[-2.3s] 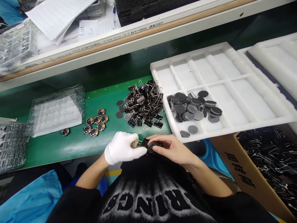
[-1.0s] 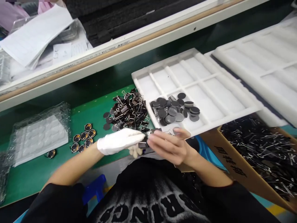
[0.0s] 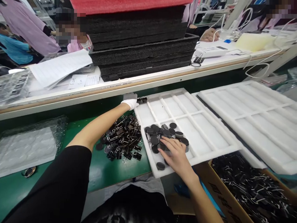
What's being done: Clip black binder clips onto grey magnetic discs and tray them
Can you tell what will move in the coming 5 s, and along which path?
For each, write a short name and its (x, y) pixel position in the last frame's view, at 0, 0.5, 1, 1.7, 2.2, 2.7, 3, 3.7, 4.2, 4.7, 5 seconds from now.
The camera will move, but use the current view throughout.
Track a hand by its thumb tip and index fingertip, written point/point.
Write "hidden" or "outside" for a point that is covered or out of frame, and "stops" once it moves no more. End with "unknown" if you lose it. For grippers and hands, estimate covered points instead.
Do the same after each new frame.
grey magnetic disc: hidden (153, 140) (117, 159) (119, 169) (125, 162) (137, 160) (143, 164) (129, 183) (144, 160) (139, 158) (146, 156)
round black and gold casing: hidden hidden (95, 153) (121, 168) (127, 162) (138, 160) (142, 162) (130, 176) (145, 155) (142, 156) (149, 155)
black binder clip: hidden hidden hidden hidden hidden hidden (117, 121) (124, 172) (132, 167) (133, 160) (148, 154)
left hand: (139, 104)/(135, 99) (83, 152)/(77, 151) (96, 159)/(93, 158) (116, 175)/(120, 175) (128, 162)/(125, 154) (122, 123)/(119, 120) (116, 119)/(114, 121) (119, 171)/(114, 167) (126, 163)/(124, 164) (129, 162)/(129, 163) (120, 137)/(118, 135)
right hand: (161, 148)/(160, 141) (158, 145)/(156, 140) (123, 155)/(125, 150) (124, 171)/(123, 162) (127, 168)/(128, 156) (139, 159)/(138, 153) (142, 161)/(139, 154) (129, 184)/(126, 171) (147, 152)/(147, 146) (141, 155)/(141, 148) (151, 148)/(149, 145)

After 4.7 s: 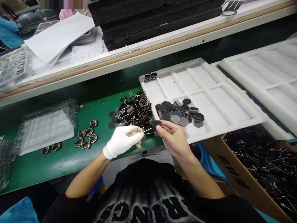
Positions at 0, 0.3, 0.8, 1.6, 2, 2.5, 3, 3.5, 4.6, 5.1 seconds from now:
grey magnetic disc: (156, 127) (164, 126) (143, 129) (148, 136) (148, 144) (163, 97) (152, 78) (150, 82) stops
round black and gold casing: (156, 128) (164, 127) (144, 130) (148, 138) (149, 145) (162, 98) (151, 79) hidden hidden hidden
black binder clip: (149, 130) (166, 124) (137, 121) (155, 133) (155, 141) (166, 95) (155, 78) (153, 81) stops
black binder clip: hidden (131, 111) (132, 120) (139, 143) (143, 148) (159, 99) (149, 79) (146, 83) stops
grey magnetic disc: hidden hidden hidden hidden hidden hidden hidden (170, 115) (124, 134) (139, 136)
round black and gold casing: hidden hidden hidden hidden hidden hidden hidden hidden (123, 135) (139, 138)
left hand: (143, 134)/(143, 136) (131, 113)/(129, 112) (127, 115)/(125, 122) (133, 149)/(117, 150) (137, 155)/(120, 154) (158, 96)/(148, 105) (152, 81)/(143, 79) (105, 115)/(103, 114) (126, 138)/(120, 130) (122, 119)/(118, 118)
right hand: (156, 127)/(155, 121) (167, 119)/(163, 118) (145, 129)/(141, 126) (148, 140)/(143, 137) (148, 148)/(142, 144) (167, 120)/(168, 110) (172, 120)/(170, 113) (171, 120)/(170, 113) (128, 135)/(119, 125) (137, 135)/(137, 136)

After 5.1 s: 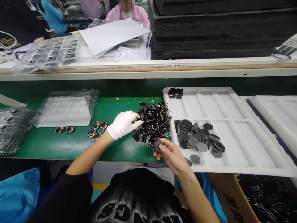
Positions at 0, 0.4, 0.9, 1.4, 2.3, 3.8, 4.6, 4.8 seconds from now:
grey magnetic disc: (158, 146) (159, 141) (159, 149) (167, 143) (155, 143) (168, 151) (177, 97) (178, 97)
round black and gold casing: (158, 147) (159, 143) (160, 150) (167, 145) (156, 145) (169, 151) (178, 97) (179, 97)
black binder clip: (142, 121) (150, 127) (153, 143) (155, 149) (163, 139) (178, 150) (181, 97) (182, 97)
black binder clip: hidden hidden hidden hidden (138, 118) (158, 151) (173, 97) (174, 98)
left hand: (141, 122)/(136, 120) (142, 123)/(136, 127) (151, 152)/(138, 148) (148, 153)/(137, 152) (138, 121)/(131, 128) (156, 142)/(151, 160) (177, 100)/(170, 96) (174, 95)/(167, 93)
right hand: (158, 144)/(155, 144) (159, 143)/(157, 139) (157, 152)/(157, 149) (166, 146)/(163, 143) (156, 144)/(154, 136) (168, 153)/(168, 147) (191, 141)/(190, 134) (200, 141)/(198, 132)

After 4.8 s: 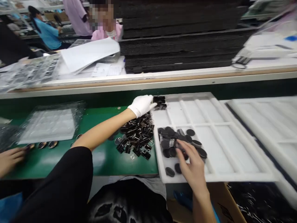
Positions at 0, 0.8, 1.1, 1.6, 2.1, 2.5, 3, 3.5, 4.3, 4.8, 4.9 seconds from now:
grey magnetic disc: (179, 146) (110, 152) (109, 147) (117, 165) (131, 159) (121, 159) (122, 170) (131, 165) (127, 158) (127, 166) (128, 164)
round black and gold casing: hidden (90, 138) (95, 135) (118, 167) (132, 160) (121, 160) (122, 171) (131, 167) (127, 159) (127, 167) (128, 165)
black binder clip: hidden hidden hidden hidden (125, 139) (123, 150) (123, 162) (125, 169) (131, 155) (133, 161) (134, 159)
black binder clip: hidden hidden hidden hidden hidden hidden hidden hidden (124, 152) (121, 163) (123, 162)
left hand: (154, 105)/(148, 103) (91, 142)/(91, 135) (94, 134)/(97, 132) (118, 164)/(124, 150) (125, 139)/(118, 142) (116, 154)/(114, 160) (118, 170)/(107, 168) (118, 172)/(105, 172) (114, 154)/(116, 158) (122, 166)/(108, 168) (122, 167)/(111, 166)
right hand: (178, 151)/(177, 141) (109, 151)/(110, 147) (110, 150)/(108, 144) (124, 172)/(124, 153) (132, 159)/(131, 157) (122, 160)/(119, 157) (121, 172)/(119, 169) (130, 165)/(129, 164) (122, 161)/(125, 153) (125, 167)/(126, 160) (126, 165)/(127, 159)

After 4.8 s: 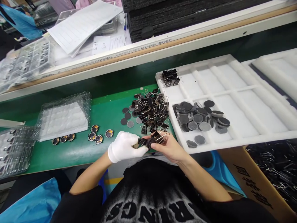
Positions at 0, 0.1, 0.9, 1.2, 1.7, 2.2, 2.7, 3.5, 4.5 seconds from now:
grey magnetic disc: (151, 142) (152, 141) (156, 136) (157, 136) (191, 101) (176, 83) (173, 86) stops
round black and gold casing: (151, 144) (152, 142) (156, 137) (157, 137) (190, 102) (176, 83) hidden hidden hidden
black binder clip: (157, 137) (158, 135) (162, 131) (163, 132) (201, 99) (180, 82) (178, 85) stops
black binder clip: (143, 142) (143, 141) (149, 141) (150, 140) (181, 103) (173, 84) (169, 88) stops
grey magnetic disc: hidden hidden hidden hidden hidden (189, 124) (191, 128) (125, 134) (153, 137)
round black and gold casing: hidden hidden hidden hidden hidden hidden hidden (124, 137) (153, 138)
left hand: (144, 145)/(131, 149) (144, 146)/(133, 147) (144, 147)/(132, 151) (146, 145)/(134, 149) (182, 97)/(174, 109) (174, 87)/(166, 86) (132, 90)/(130, 94) (128, 138)/(122, 131) (132, 111)/(129, 117)
right hand: (150, 144)/(148, 138) (151, 142)/(149, 137) (154, 138)/(155, 132) (154, 140)/(155, 132) (191, 123)/(207, 104) (191, 124)/(188, 117) (196, 124)/(189, 122) (131, 137)/(124, 136) (152, 138)/(149, 133)

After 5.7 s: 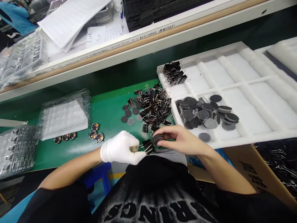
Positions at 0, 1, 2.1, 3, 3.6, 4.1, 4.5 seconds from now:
grey magnetic disc: (158, 140) (157, 131) (152, 131) (158, 127) (179, 80) (180, 82) (181, 82)
round black and gold casing: (158, 141) (157, 132) (152, 132) (158, 128) (179, 81) (180, 83) (181, 83)
black binder clip: (148, 147) (162, 127) (158, 127) (166, 123) (187, 79) stops
black binder clip: hidden hidden (146, 127) (151, 132) (173, 81) (175, 83) (177, 83)
left hand: (141, 151)/(127, 150) (132, 103)/(129, 103) (144, 129)/(136, 134) (150, 139)/(140, 142) (173, 82)/(170, 77) (177, 84)/(173, 80) (178, 86)/(171, 85)
right hand: (157, 142)/(152, 137) (155, 135)/(153, 124) (151, 136)/(150, 124) (159, 127)/(159, 122) (196, 130)/(200, 119) (192, 136)/(194, 129) (194, 144)/(189, 138)

